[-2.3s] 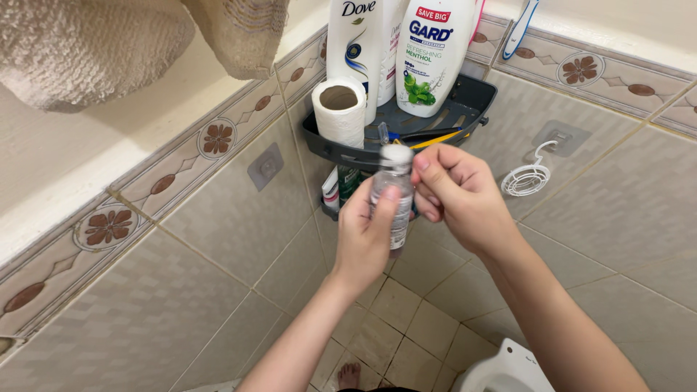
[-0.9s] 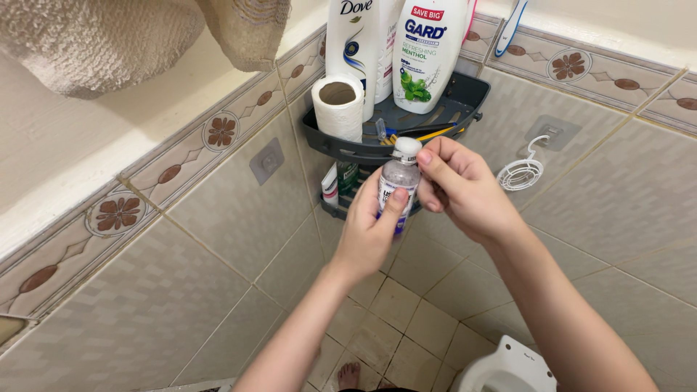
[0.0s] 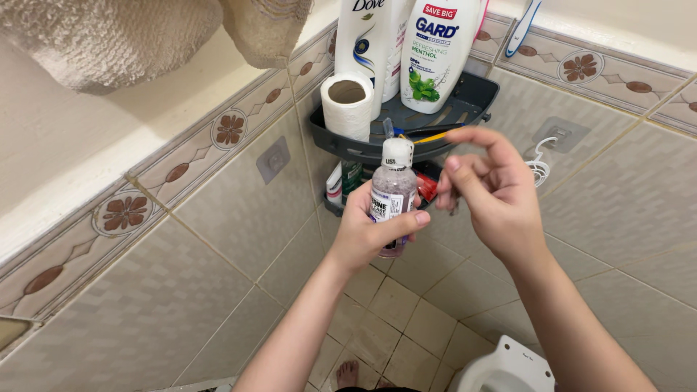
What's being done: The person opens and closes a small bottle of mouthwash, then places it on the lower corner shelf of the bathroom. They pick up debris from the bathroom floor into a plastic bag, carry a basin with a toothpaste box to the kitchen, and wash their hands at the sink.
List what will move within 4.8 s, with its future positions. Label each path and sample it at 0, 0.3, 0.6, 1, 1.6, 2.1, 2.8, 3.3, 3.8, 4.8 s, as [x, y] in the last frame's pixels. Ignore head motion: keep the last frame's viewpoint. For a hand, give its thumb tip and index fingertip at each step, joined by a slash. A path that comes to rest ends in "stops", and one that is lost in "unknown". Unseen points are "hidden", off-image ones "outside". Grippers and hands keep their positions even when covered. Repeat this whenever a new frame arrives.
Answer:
small Listerine mouthwash bottle: [393, 199] [401, 203] [401, 205] [401, 205] [400, 190] [393, 184] [386, 188] [394, 198] [402, 206] [407, 222]
clear plastic cap seal with black print: [397, 161] [413, 174] [414, 180] [416, 184] [422, 172] [418, 169] [413, 178] [422, 189] [422, 182] [439, 193]
left hand: [422, 217]/[414, 193] [426, 231]/[422, 207] [424, 232]/[421, 202] [423, 233]/[425, 195] [434, 213]/[395, 183] [418, 196]/[392, 163] [405, 199]/[381, 165] [416, 217]/[397, 181] [414, 215]/[416, 195] [409, 212]/[423, 216]
right hand: [454, 161]/[445, 146] [437, 174]/[427, 147] [433, 182]/[427, 154] [440, 174]/[433, 151] [443, 162]/[431, 152] [443, 159]/[424, 163] [428, 177]/[428, 190] [440, 189]/[444, 197] [430, 171]/[432, 196] [449, 180]/[465, 207]

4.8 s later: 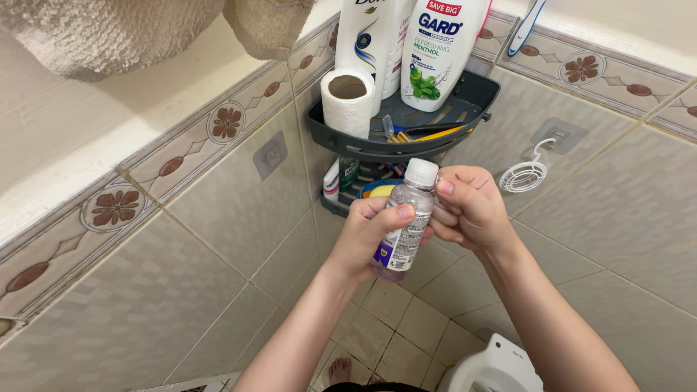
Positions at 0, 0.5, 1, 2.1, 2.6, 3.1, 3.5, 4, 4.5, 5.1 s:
small Listerine mouthwash bottle: [405, 221] [389, 199] [392, 207] [374, 198] [427, 216] [431, 246] [421, 243] [405, 223] [402, 211] [409, 216]
clear plastic cap seal with black print: [438, 192] [431, 174] [438, 155] [453, 171] hidden hidden hidden hidden [436, 179] hidden
left hand: [408, 211]/[422, 215] [373, 171]/[412, 176] [407, 198]/[404, 190] [338, 173]/[400, 189] [444, 228]/[427, 204] [426, 238]/[419, 233] [432, 248]/[425, 233] [427, 240]/[397, 215] [376, 232]/[366, 211] [404, 249]/[391, 217]
right hand: [448, 179]/[464, 207] [456, 165]/[465, 197] [461, 132]/[465, 164] [479, 183]/[487, 184] [482, 191]/[444, 187] [444, 230]/[446, 227] [434, 212]/[451, 218] [411, 206]/[437, 228] [417, 215]/[425, 203] [429, 204]/[420, 191]

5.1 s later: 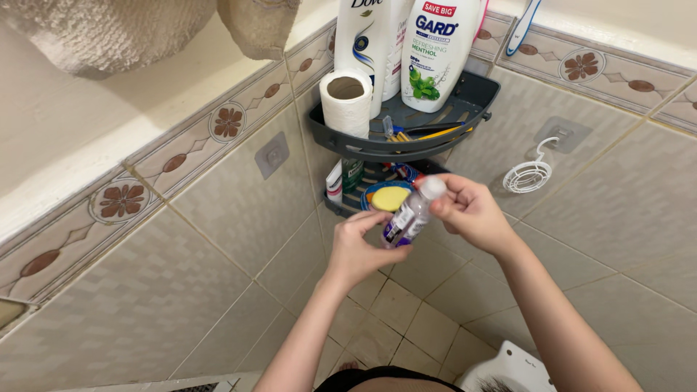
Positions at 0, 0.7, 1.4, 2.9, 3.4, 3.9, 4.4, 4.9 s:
small Listerine mouthwash bottle: [411, 216] [393, 178] [377, 164] [373, 165] [389, 176] [404, 193] [401, 188] [356, 174]
white tube with pink band: [334, 182] [334, 182] [335, 175] [336, 176] [347, 172] [344, 177] [340, 181] [337, 186]
left hand: [405, 248]/[392, 217] [348, 193]/[318, 177] [341, 188]/[325, 172] [338, 186]/[327, 175] [358, 170]/[337, 166] [368, 146]/[357, 135] [367, 134]/[354, 117] [343, 195]/[318, 166]
right hand: [431, 203]/[422, 192] [404, 156]/[415, 165] [370, 170]/[377, 147] [359, 167]/[367, 140] [384, 172]/[396, 173] [395, 196]/[402, 188] [393, 192]/[400, 185] [348, 175]/[350, 165]

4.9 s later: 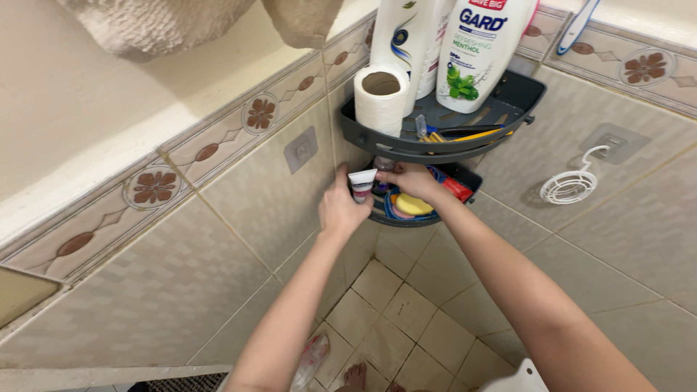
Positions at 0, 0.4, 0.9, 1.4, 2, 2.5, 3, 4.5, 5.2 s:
translucent plastic bag with red packaging inside: [311, 358] [311, 358] [311, 358] [311, 358] [311, 358] [311, 358] [311, 358] [311, 358] [353, 342]
left hand: [367, 195]/[343, 164] [366, 194]/[353, 184] [363, 199]/[349, 187] [364, 200]/[350, 187] [349, 168]/[340, 161] [386, 259]/[393, 264] [388, 300]/[388, 304] [318, 377]/[295, 355] [334, 336]/[341, 340]
right hand: [372, 175]/[375, 164] [377, 199]/[375, 168] [373, 190]/[383, 174] [376, 192]/[388, 172] [435, 184]/[426, 183] [484, 262]/[473, 271] [431, 340]/[431, 345] [376, 344]/[379, 351] [388, 351]/[381, 343]

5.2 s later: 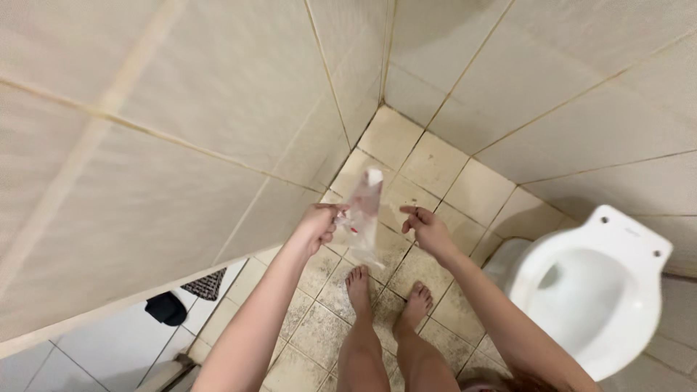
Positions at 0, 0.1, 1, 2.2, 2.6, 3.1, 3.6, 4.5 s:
translucent plastic bag with red packaging inside: [364, 213] [377, 203] [459, 177] [374, 170] [297, 180] [278, 200] [265, 214] [362, 211]
left hand: [338, 210]/[347, 213] [343, 201]/[357, 199] unknown
right hand: [411, 219]/[402, 210] [418, 210]/[410, 184] [485, 163]/[485, 141] outside [339, 23]/[297, 44] [284, 47]/[246, 56] [355, 128]/[278, 77] outside

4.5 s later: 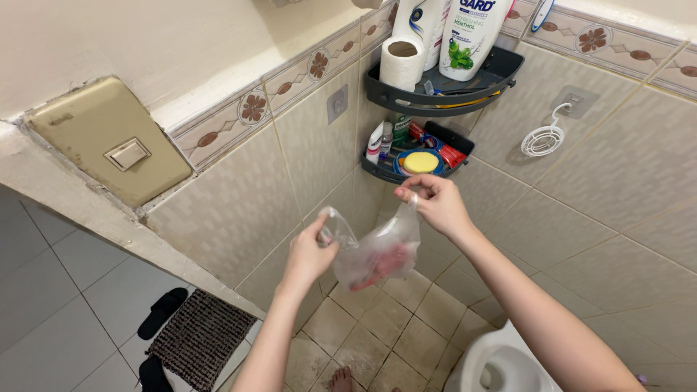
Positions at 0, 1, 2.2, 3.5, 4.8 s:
translucent plastic bag with red packaging inside: [376, 255] [395, 253] [412, 246] stops
left hand: [336, 242]/[328, 213] [392, 237]/[398, 222] [388, 198]/[378, 189] [401, 181]/[407, 186] [447, 190]/[444, 192]
right hand: [396, 193]/[404, 193] [415, 196]/[414, 200] [438, 186]/[435, 188] [462, 204]/[448, 196] [435, 200]/[440, 183]

